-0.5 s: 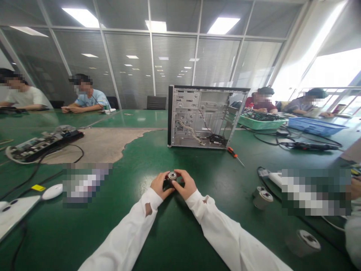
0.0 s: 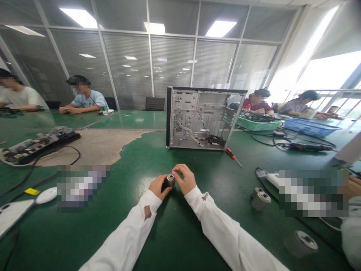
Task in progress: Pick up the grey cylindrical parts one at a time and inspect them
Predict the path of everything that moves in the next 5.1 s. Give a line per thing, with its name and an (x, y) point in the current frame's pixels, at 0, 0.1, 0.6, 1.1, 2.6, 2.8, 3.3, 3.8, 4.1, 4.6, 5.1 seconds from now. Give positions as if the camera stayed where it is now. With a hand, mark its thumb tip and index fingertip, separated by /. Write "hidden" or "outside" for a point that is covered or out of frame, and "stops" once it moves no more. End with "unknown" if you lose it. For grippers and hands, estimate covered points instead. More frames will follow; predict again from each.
grey metal cylinder: (170, 181) (172, 180) (172, 181) (172, 180) (255, 211) (255, 211) (255, 211) (253, 210) (254, 210) (270, 214) (275, 217)
tiny dark metal insert: hidden (178, 169) (186, 180) (186, 180) hidden hidden (257, 197) hidden hidden hidden hidden
left hand: (170, 188)/(170, 177) (170, 187)/(170, 177) (169, 188)/(170, 177) (167, 188)/(170, 177) (169, 188)/(173, 184) stops
right hand: (175, 172)/(173, 171) (180, 171)/(178, 171) (196, 183)/(189, 176) (191, 181)/(186, 171) (186, 184)/(182, 185) (196, 195)/(192, 196) (261, 200)/(261, 199) (257, 204)/(260, 205) (259, 205)/(260, 203) (276, 213)/(275, 211) (282, 224)/(286, 208)

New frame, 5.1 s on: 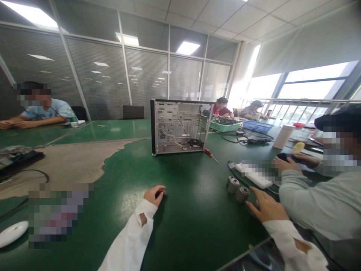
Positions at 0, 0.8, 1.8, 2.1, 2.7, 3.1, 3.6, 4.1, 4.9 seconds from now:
grey metal cylinder: hidden (179, 196) (160, 185) (155, 184) (155, 185) (154, 185) (161, 182) (167, 185) (172, 180)
left hand: (162, 193)/(166, 189) (160, 192)/(164, 187) (159, 184)/(151, 179) (151, 181)/(149, 181) unknown
right hand: (249, 200)/(249, 188) (178, 204)/(171, 185) (169, 191)/(168, 177) (168, 192)/(168, 177) (168, 193)/(166, 178) (166, 194)/(165, 179) (166, 187)/(166, 180) (167, 186)/(168, 180) (179, 172)/(170, 177)

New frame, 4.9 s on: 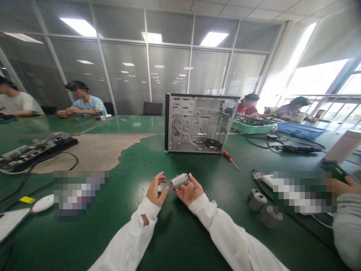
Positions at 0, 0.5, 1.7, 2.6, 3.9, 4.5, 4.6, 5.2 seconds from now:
grey metal cylinder: (179, 181) (174, 183) (169, 186) (168, 187) (161, 183) (162, 185) (161, 185) (166, 188)
left hand: (169, 187)/(163, 174) (173, 195)/(172, 179) (172, 189)/(169, 178) (169, 193)/(166, 177) (165, 188)/(160, 173) (157, 185)/(157, 173) stops
right hand: (188, 174)/(178, 177) (176, 189)/(180, 175) (179, 179)/(174, 183) (179, 182)/(179, 179) (181, 189)/(180, 187) (189, 178)/(188, 175) (190, 177)/(188, 175) (178, 191)/(174, 179)

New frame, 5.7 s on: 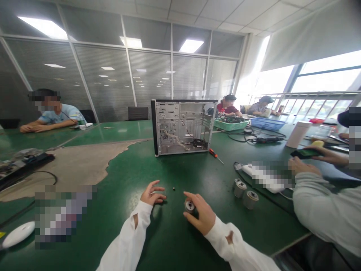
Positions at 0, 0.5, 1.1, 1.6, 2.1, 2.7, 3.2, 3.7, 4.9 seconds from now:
grey metal cylinder: (190, 207) (270, 216) (266, 214) stops
grey metal cylinder: (240, 189) (240, 189) (240, 189) (240, 189) (240, 189) (240, 189) (238, 185) (238, 187) (230, 191)
right hand: (188, 213)/(185, 194) (262, 215)/(272, 201) (180, 202)/(171, 190) (221, 208)/(216, 202) (271, 208)/(271, 205) (263, 203)/(263, 196) (236, 186)/(236, 182) (239, 189)/(236, 182) (234, 195)/(230, 181)

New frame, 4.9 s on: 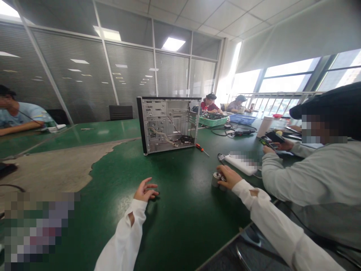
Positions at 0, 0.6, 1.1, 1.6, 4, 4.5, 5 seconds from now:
grey metal cylinder: (216, 179) (216, 180) (216, 180) (164, 186) (153, 186) (153, 186) (150, 181)
right hand: (220, 182)/(216, 170) (227, 180)/(220, 171) (220, 183)/(213, 174) (168, 191)/(161, 173) unknown

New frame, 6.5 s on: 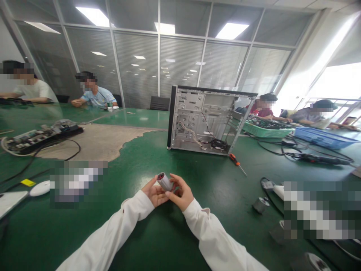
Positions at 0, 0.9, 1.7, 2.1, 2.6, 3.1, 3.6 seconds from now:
grey metal cylinder: (165, 181) (158, 176) (168, 186) (169, 185) (169, 185) (168, 185) (165, 184)
tiny dark metal insert: hidden hidden hidden hidden hidden (175, 175) (181, 185)
left hand: (158, 176)/(171, 187) (153, 173)/(163, 179) (173, 198)/(167, 177) (170, 198)/(168, 176) (173, 195)/(170, 179) (171, 193)/(170, 181) (164, 194)/(163, 178)
right hand: (167, 195)/(171, 175) (169, 191)/(170, 179) (169, 191)/(170, 180) (168, 193)/(172, 176) (172, 185)/(170, 177) (177, 178)/(174, 174) (194, 188)/(187, 178)

